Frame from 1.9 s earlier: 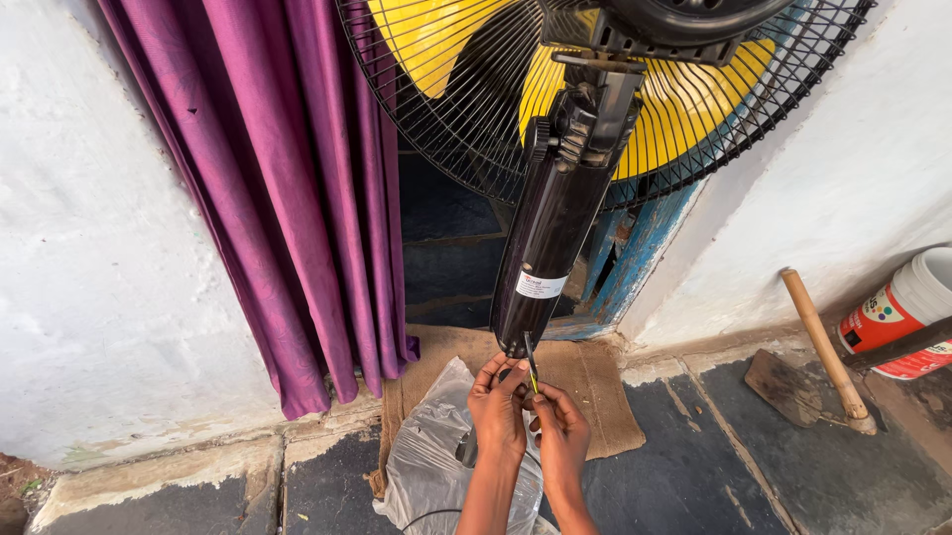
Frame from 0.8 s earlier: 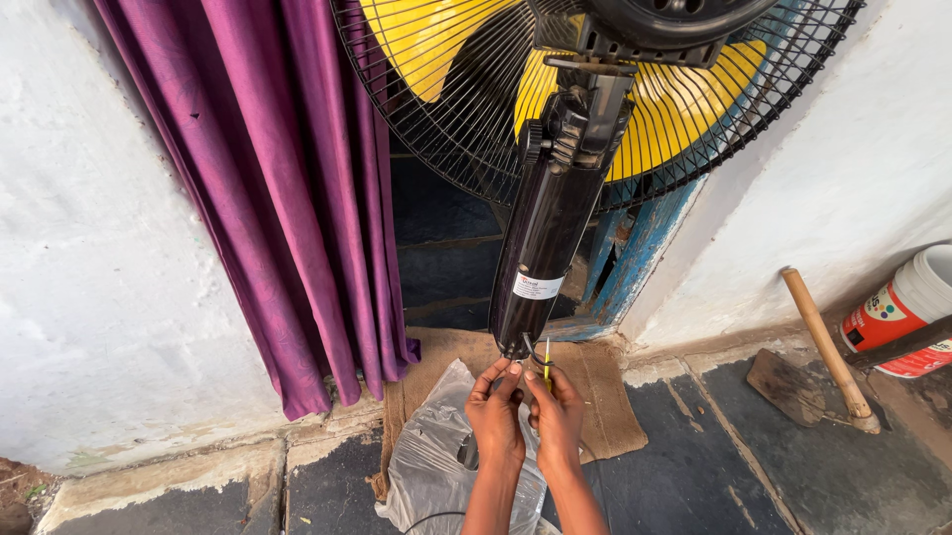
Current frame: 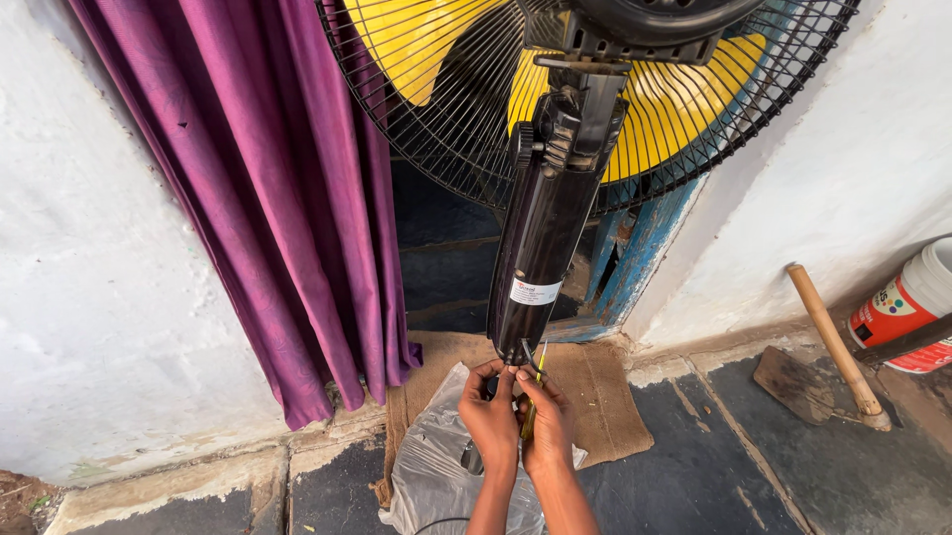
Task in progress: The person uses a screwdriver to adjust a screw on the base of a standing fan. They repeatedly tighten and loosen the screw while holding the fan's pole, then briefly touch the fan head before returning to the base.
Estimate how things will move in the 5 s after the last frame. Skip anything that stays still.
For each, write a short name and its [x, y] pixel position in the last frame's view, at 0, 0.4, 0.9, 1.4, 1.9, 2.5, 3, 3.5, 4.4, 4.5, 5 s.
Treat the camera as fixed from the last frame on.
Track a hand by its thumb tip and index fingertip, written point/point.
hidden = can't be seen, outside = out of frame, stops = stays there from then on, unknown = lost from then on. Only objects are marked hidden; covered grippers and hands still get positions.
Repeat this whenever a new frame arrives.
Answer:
yellow screwdriver: [534, 395] [537, 398] [548, 385] [551, 376] [542, 374] [545, 374] [551, 377] [550, 376] [545, 383] stops

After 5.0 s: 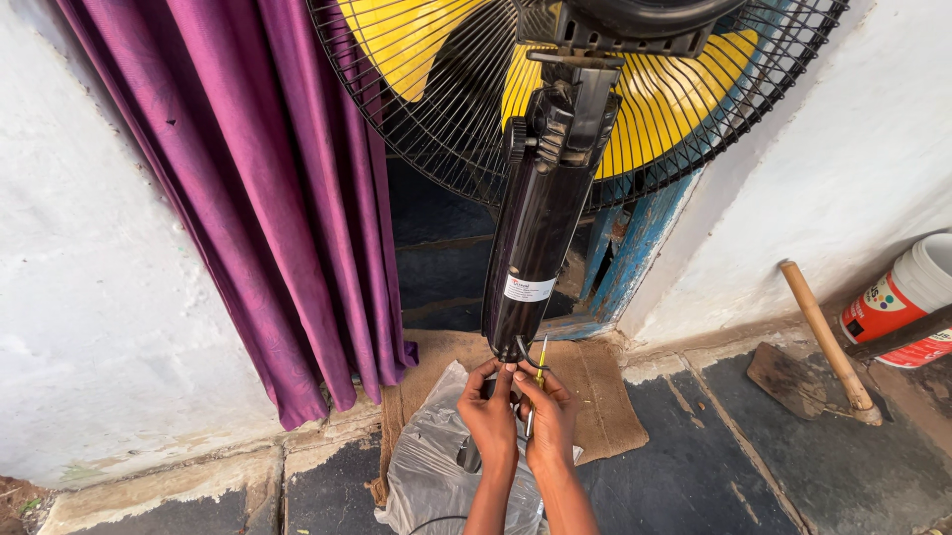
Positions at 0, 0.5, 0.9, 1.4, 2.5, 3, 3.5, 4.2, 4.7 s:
yellow screwdriver: [537, 383] [539, 386] [539, 386] [542, 386] [550, 379] [541, 384] [544, 387] [543, 413] [529, 389]
left hand: [508, 365]/[506, 363] [505, 364]/[504, 366] [504, 367]/[504, 363] [511, 364]/[510, 363] [508, 371]/[512, 362] [507, 373]/[511, 353] [503, 373]/[511, 358] [509, 378]/[513, 352] [510, 376]/[516, 346]
right hand: [518, 377]/[520, 365] [522, 380]/[529, 360] [520, 380]/[526, 361] [521, 378]/[527, 360] [533, 372]/[530, 363] [528, 383]/[521, 369] [528, 380]/[523, 362] [545, 430]/[540, 426] [523, 394]/[526, 372]

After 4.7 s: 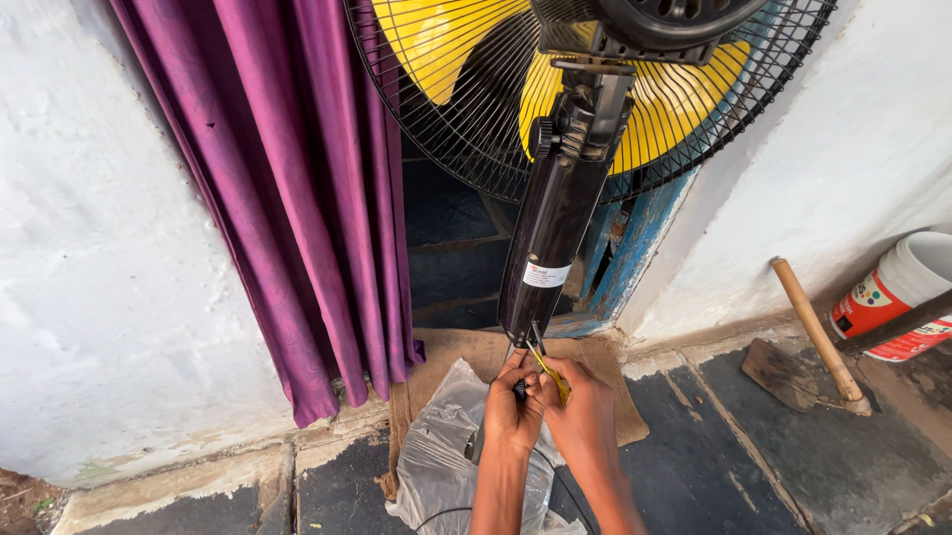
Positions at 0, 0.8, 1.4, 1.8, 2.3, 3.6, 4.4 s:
yellow screwdriver: [550, 373] [529, 349] [545, 379] [552, 394] [561, 393] [556, 395] [547, 383]
right hand: [545, 378]/[547, 357] [537, 368]/[534, 354] [544, 384]/[546, 374] [552, 398]/[554, 388] [558, 398]/[557, 378] [546, 395]/[545, 374] [550, 391]/[548, 373]

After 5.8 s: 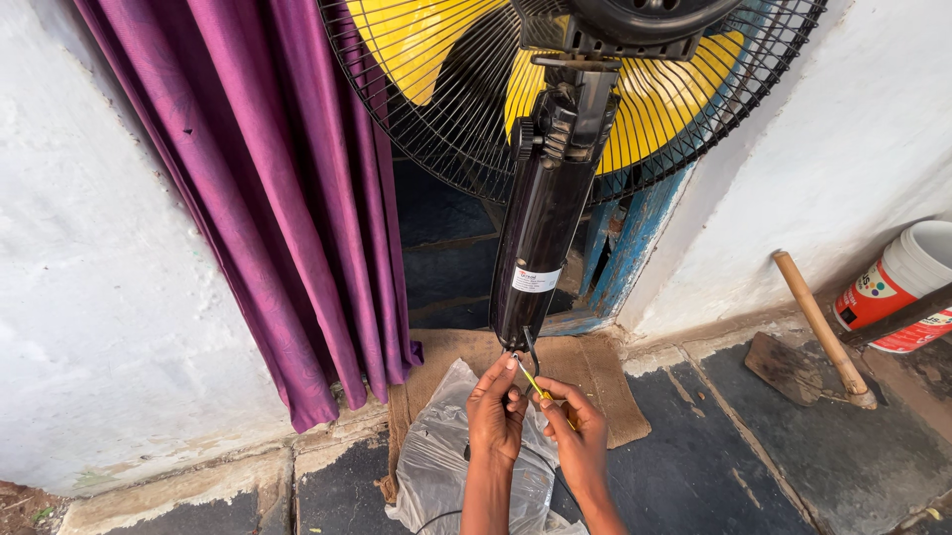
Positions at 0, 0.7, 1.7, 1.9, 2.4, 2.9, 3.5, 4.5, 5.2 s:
yellow screwdriver: [543, 394] [561, 393] [524, 394] [540, 403] [541, 382] [545, 383] [549, 377] stops
black knob with threaded bolt: [506, 400] [506, 408] [506, 399] [513, 396] [518, 391] [520, 391] [522, 390] stops
small metal nut: [515, 357] [526, 375] [512, 360] hidden hidden hidden hidden hidden hidden
left hand: [510, 363]/[512, 355] [517, 372]/[524, 374] [507, 364]/[511, 363] [508, 357]/[510, 355] [511, 357]/[516, 357] [509, 359]/[510, 358] [514, 360]/[510, 352] stops
right hand: [545, 400]/[539, 381] [532, 388]/[537, 369] [526, 408]/[510, 402] [529, 401]/[521, 396] [537, 396]/[530, 394] [542, 396]/[536, 392] [545, 392]/[541, 388] [553, 389]/[549, 386] [552, 387]/[548, 385]

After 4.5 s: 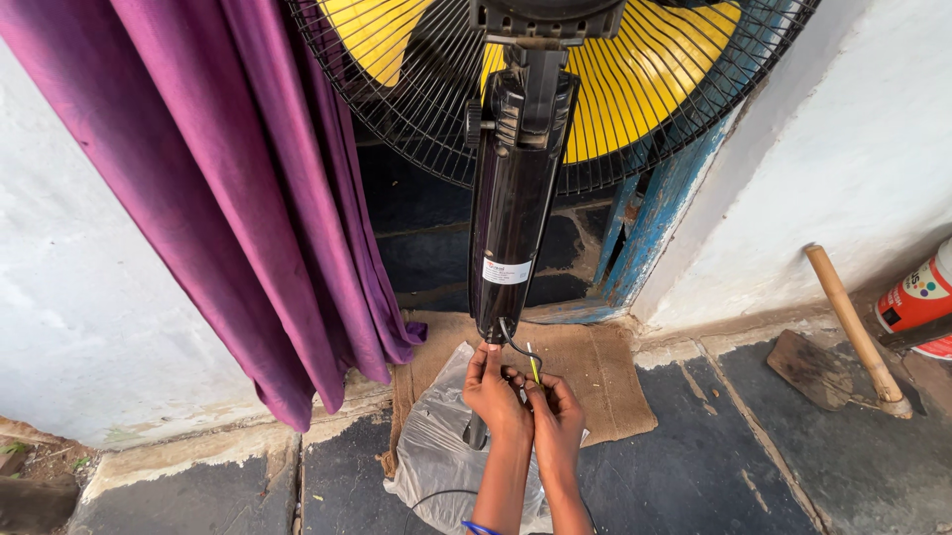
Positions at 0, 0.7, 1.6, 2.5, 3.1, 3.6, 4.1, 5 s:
yellow screwdriver: [535, 370] [536, 369] [525, 381] [492, 366] [489, 357] [506, 396] [509, 378] [514, 378]
black knob with threaded bolt: [510, 379] [505, 380] [493, 382] [481, 387] [476, 390] [476, 391] [470, 391] [483, 393]
left hand: [494, 344]/[496, 341] [496, 347]/[491, 340] [492, 360]/[485, 342] [479, 369]/[479, 343] [476, 368]/[476, 341] [474, 370]/[473, 341] [468, 368]/[467, 343] [483, 370]/[471, 339]
right hand: [532, 385]/[528, 381] [531, 382]/[528, 380] [515, 378]/[522, 364] [486, 369]/[489, 363] [488, 361]/[491, 352] [499, 396]/[505, 382] [501, 392]/[511, 370] [506, 386]/[512, 367]

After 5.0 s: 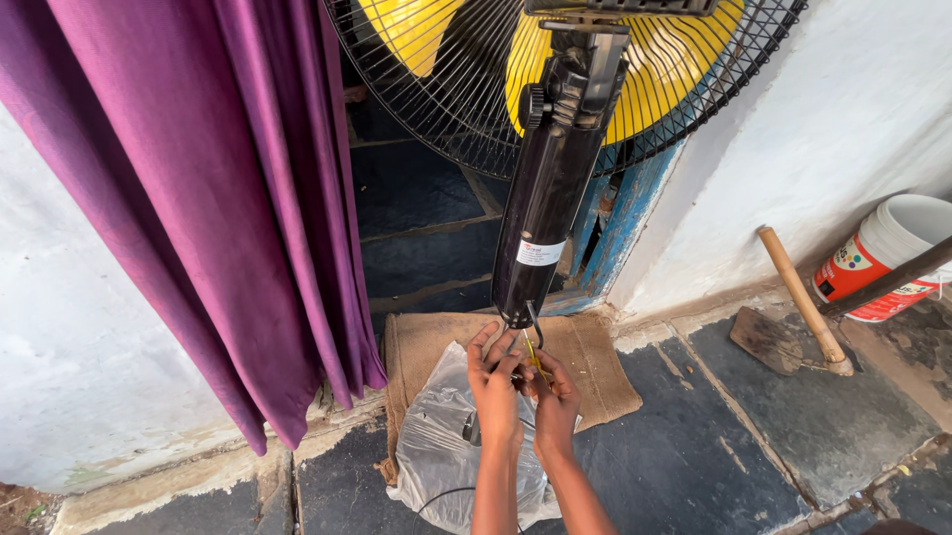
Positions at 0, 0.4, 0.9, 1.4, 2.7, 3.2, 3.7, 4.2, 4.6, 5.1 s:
yellow screwdriver: [535, 363] [532, 356] [523, 341] [523, 338] [523, 336] hidden hidden hidden hidden hidden
black knob with threaded bolt: [516, 377] [518, 378] [516, 377] [505, 367] [498, 362] [520, 339] [533, 328] stops
left hand: [514, 355]/[497, 327] [514, 356]/[497, 326] [516, 356]/[501, 330] [517, 344]/[509, 330] [520, 359]/[502, 341] [535, 344]/[517, 333] [543, 333]/[527, 329] [527, 326]/[527, 326] [536, 326]/[532, 339] [534, 326]/[531, 322]
right hand: [529, 370]/[532, 352] [533, 366]/[531, 347] [524, 357]/[521, 336] [527, 350]/[523, 335] [521, 346]/[520, 336] [524, 351]/[518, 340] stops

